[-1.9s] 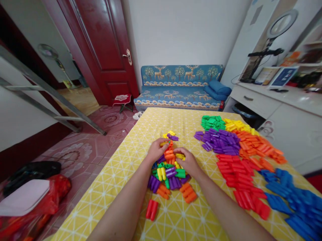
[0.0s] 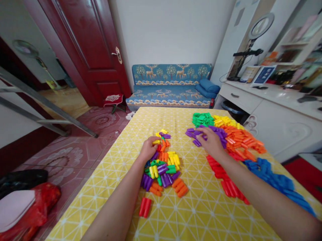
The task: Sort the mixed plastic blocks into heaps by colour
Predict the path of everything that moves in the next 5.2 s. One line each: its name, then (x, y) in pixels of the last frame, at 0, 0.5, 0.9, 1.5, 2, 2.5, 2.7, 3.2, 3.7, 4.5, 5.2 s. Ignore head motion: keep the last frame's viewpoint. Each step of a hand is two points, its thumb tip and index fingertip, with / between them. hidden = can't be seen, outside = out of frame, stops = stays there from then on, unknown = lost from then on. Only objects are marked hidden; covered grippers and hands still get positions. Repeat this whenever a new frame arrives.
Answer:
purple block: (166, 136) (164, 137) (162, 143) (162, 145) (178, 136) hidden hidden hidden hidden hidden hidden
orange block: hidden hidden hidden hidden (183, 146) (183, 146) (187, 146) (174, 145) (174, 144) hidden hidden
small green block: hidden hidden hidden hidden (178, 147) (178, 147) (178, 147) (167, 144) (162, 140) (165, 138) (165, 138)
left hand: (156, 145)/(161, 139) (158, 147)/(159, 132) (159, 148)/(162, 138) (157, 147)/(163, 141) (160, 146)/(163, 143) (161, 144)/(162, 143) (162, 144)/(162, 146) (166, 148)/(167, 143) (160, 143)/(161, 138) (161, 144)/(162, 141) (160, 146)/(161, 140)
right hand: (198, 136)/(196, 131) (162, 141)/(161, 128) (165, 146)/(162, 138) (167, 151)/(163, 147) (180, 140)/(180, 140) (186, 138)/(186, 135) (180, 147)/(180, 143) (169, 151)/(169, 144) (169, 149)/(170, 145) (233, 133)/(239, 134) (174, 166)/(173, 157)

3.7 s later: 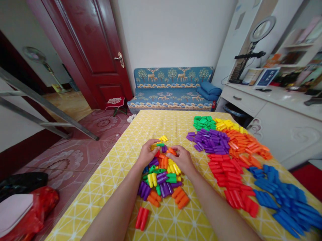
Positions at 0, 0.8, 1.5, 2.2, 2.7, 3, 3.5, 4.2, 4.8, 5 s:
small green block: (160, 145) (164, 143) (164, 143) (164, 143) (164, 143) (164, 143) (164, 143) (163, 144) (176, 157) (176, 157)
yellow block: (174, 167) (174, 167) (173, 164) (169, 152) (182, 140) (234, 120) (225, 121) hidden hidden hidden
yellow block: (163, 139) (163, 139) (163, 139) (163, 139) (163, 139) (163, 139) (163, 139) (158, 144) (166, 150) (167, 151)
left hand: (159, 147)/(160, 142) (160, 149)/(162, 146) (160, 150)/(160, 144) (167, 157)/(167, 149) (164, 154)/(167, 149) (164, 154)/(167, 149) (164, 154)/(167, 149) (156, 152)/(160, 138) (161, 154)/(165, 146) (162, 152)/(164, 148)
right hand: (169, 154)/(170, 149) (235, 138)/(242, 139) (174, 172)/(173, 162) (171, 154)/(172, 150) (183, 141)/(185, 136) (232, 118)/(232, 119) (221, 122)/(224, 117) (159, 148)/(158, 143) (167, 156)/(166, 146) (169, 153)/(168, 149)

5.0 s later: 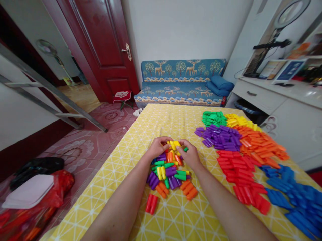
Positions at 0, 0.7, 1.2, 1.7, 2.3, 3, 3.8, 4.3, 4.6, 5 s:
yellow block: (175, 145) (231, 116) (243, 116) hidden hidden hidden hidden hidden hidden hidden
heap of mixed blocks: (169, 171) (169, 171) (169, 171) (169, 171) (169, 156) (172, 149) (175, 153) stops
bunch of green blocks: hidden hidden hidden hidden hidden hidden hidden (181, 151) (177, 145) (174, 149)
left hand: (171, 146)/(173, 142) (169, 144)/(171, 141) (169, 144)/(171, 141) (169, 142)/(172, 139) (147, 132)/(152, 126) (148, 131)/(153, 127) (171, 150)/(173, 146) (170, 141)/(171, 140) (174, 147)/(176, 144) (175, 150)/(177, 149)
right hand: (177, 147)/(177, 143) (230, 117)/(233, 116) (243, 118)/(247, 116) (194, 141)/(192, 135) (159, 170)/(154, 164) (167, 157)/(163, 154) (190, 158)/(187, 155) (183, 147)/(185, 143) (179, 149)/(180, 141) (177, 150)/(174, 146)

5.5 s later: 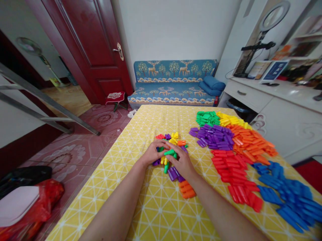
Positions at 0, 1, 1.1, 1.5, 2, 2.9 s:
left hand: (170, 151)/(171, 150) (170, 151)/(170, 150) (170, 151)/(170, 150) (164, 143)/(166, 143) (165, 149)/(167, 140) (168, 148)/(167, 147)

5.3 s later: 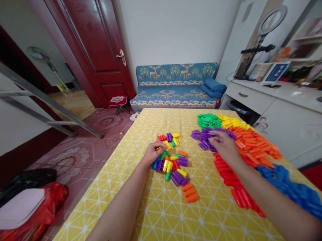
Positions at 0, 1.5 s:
right hand: (202, 143)/(201, 137) (184, 151)/(186, 147)

